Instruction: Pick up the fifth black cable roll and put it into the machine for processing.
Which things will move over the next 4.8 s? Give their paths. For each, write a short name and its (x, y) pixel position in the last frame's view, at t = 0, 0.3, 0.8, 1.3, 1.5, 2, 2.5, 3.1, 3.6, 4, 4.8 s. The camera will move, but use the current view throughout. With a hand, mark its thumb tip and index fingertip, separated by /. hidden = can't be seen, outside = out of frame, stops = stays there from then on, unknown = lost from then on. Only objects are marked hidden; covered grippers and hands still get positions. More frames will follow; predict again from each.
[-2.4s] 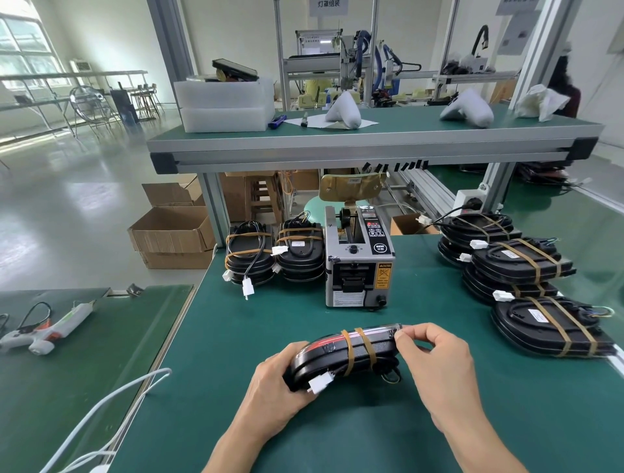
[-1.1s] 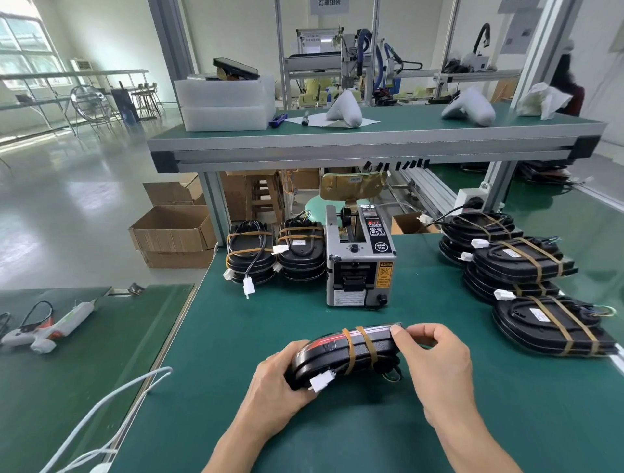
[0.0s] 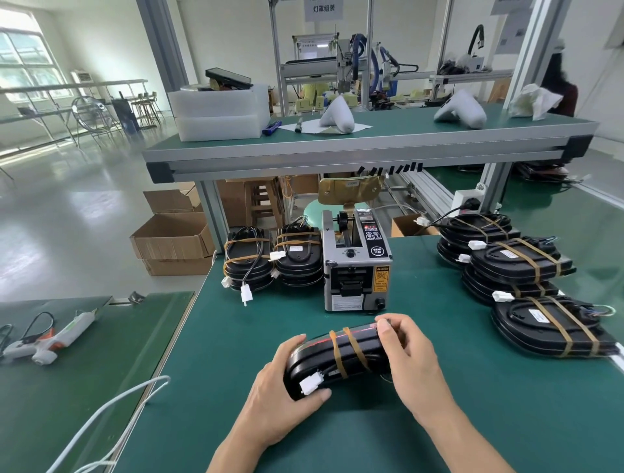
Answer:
black oval cable roll with rubber bands: (339, 358) (328, 351) (333, 351) (324, 345) (323, 344) (321, 341) (323, 341) (323, 347) stops
left hand: (326, 395)/(307, 336) (327, 383)/(312, 337) (318, 371)/(311, 341) (307, 365)/(299, 340) (306, 365)/(301, 341) (305, 363)/(300, 342) (306, 364)/(300, 342) stops
right hand: (383, 320)/(374, 324) (327, 314)/(338, 313) (373, 262)/(366, 267) (361, 284)/(355, 282) (358, 279)/(354, 283) (358, 281)/(354, 281) (359, 283)/(354, 281) (365, 310)/(362, 311) (358, 318)/(357, 321) (355, 320)/(356, 326) (355, 320)/(354, 327)

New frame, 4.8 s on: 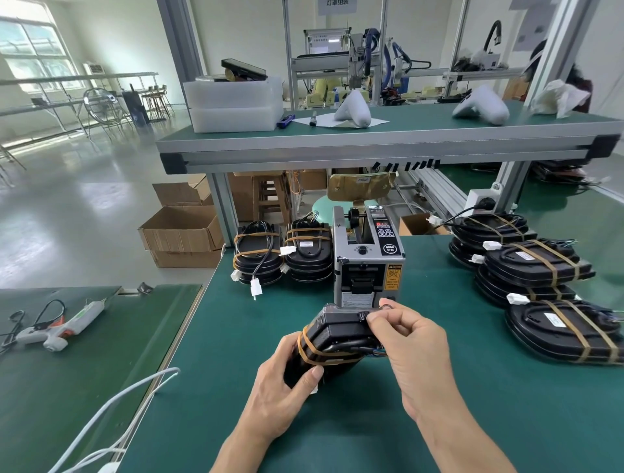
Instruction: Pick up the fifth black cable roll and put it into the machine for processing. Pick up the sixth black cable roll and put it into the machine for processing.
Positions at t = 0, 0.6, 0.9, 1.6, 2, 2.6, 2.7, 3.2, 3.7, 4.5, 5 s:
black oval cable roll with rubber bands: (331, 342) (332, 342) (332, 342) (333, 343) (334, 342) (327, 331) (326, 336) (321, 340) (288, 252) (310, 231) (309, 230)
left hand: (319, 364)/(313, 335) (320, 364)/(312, 337) (319, 364)/(312, 336) (320, 363)/(313, 336) (321, 363)/(314, 336) (305, 351)/(306, 341) (297, 344)/(304, 347) (292, 344)/(292, 367) (259, 261)/(282, 272) (280, 225)/(286, 244) (280, 216)/(291, 245)
right hand: (368, 318)/(367, 325) (365, 314)/(365, 324) (363, 314)/(366, 323) (366, 310)/(378, 306) (373, 312)/(381, 305) (355, 347)/(355, 316) (348, 352)/(355, 314) (350, 349)/(356, 317) (343, 368)/(337, 364) stops

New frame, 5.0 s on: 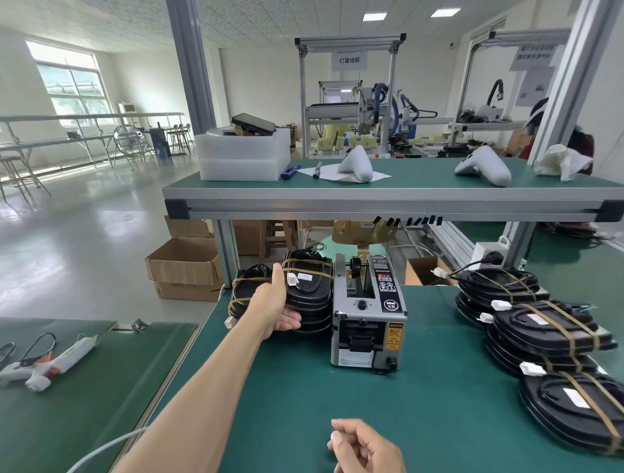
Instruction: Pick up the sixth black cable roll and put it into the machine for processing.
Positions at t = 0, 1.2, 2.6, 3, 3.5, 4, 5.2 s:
black oval cable roll with rubber bands: (579, 410) (579, 410) (441, 374) (351, 398) (329, 424) (316, 433) (317, 429)
left hand: (278, 264)/(288, 293) (265, 416)/(256, 442) (267, 415)/(249, 445) (260, 414)/(269, 387) (284, 447)/(286, 410) (284, 450)/(292, 421) (283, 453)/(282, 432)
right hand: (331, 443)/(326, 438) (416, 441)/(422, 426) (471, 417)/(475, 391) (381, 404)/(376, 372) (363, 426)/(350, 394) (349, 423)/(335, 387) (367, 334)/(368, 339)

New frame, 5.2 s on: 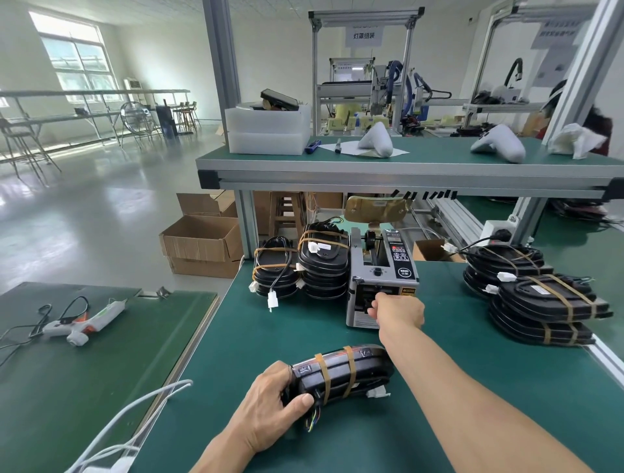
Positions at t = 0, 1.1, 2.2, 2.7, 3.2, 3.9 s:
left hand: (311, 388)/(305, 377) (314, 383)/(300, 377) (316, 388)/(302, 375) (315, 390)/(302, 385) (318, 388)/(318, 373) (316, 389)/(308, 380)
right hand: (381, 299)/(382, 303) (309, 368)/(311, 380) (310, 365)/(312, 380) (301, 361)/(309, 376) (303, 361)/(315, 372) (350, 332)/(352, 330)

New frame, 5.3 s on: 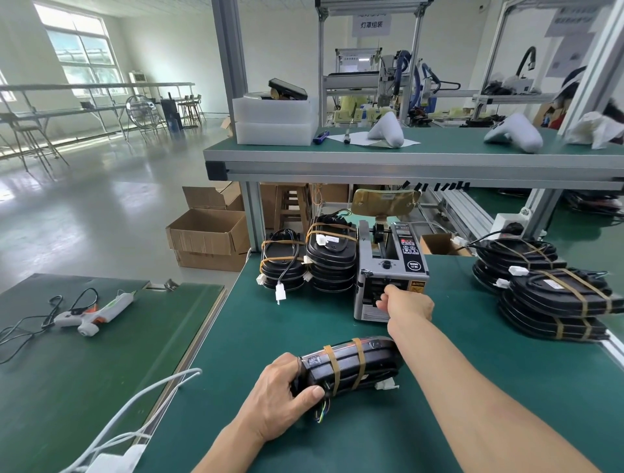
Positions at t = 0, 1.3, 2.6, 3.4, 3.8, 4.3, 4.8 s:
left hand: (324, 377)/(314, 371) (323, 377)/(313, 371) (326, 381)/(317, 370) (326, 380)/(314, 372) (324, 378)/(312, 372) (322, 380)/(314, 371) (319, 370)/(325, 351)
right hand: (388, 289)/(396, 294) (376, 344)/(377, 340) (380, 347)/(378, 355) (381, 345)/(385, 344) (376, 337)/(383, 329) (374, 339)/(374, 328) (377, 323)/(371, 336)

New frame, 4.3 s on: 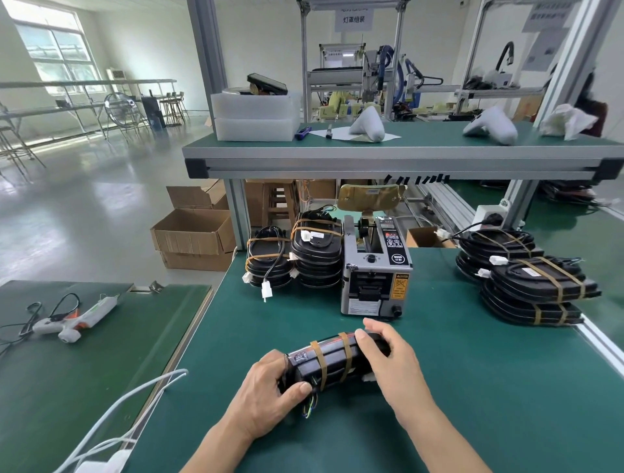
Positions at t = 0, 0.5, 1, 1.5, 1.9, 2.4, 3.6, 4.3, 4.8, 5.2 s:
black oval cable roll with rubber bands: (334, 360) (328, 355) (313, 357) (319, 358) (320, 359) (320, 359) (318, 361) stops
left hand: (309, 375)/(302, 367) (305, 365)/(312, 346) (313, 376)/(304, 342) (314, 377)/(313, 348) (315, 380)/(314, 349) (315, 381)/(313, 349) (316, 382)/(313, 356) stops
right hand: (360, 332)/(360, 321) (361, 316)/(357, 330) (303, 327)/(326, 317) (360, 278)/(355, 276) (382, 295)/(372, 293) (374, 287)/(371, 283) (341, 330)/(342, 339) (336, 331)/(336, 338) (333, 331)/(333, 335) (335, 330)/(335, 331)

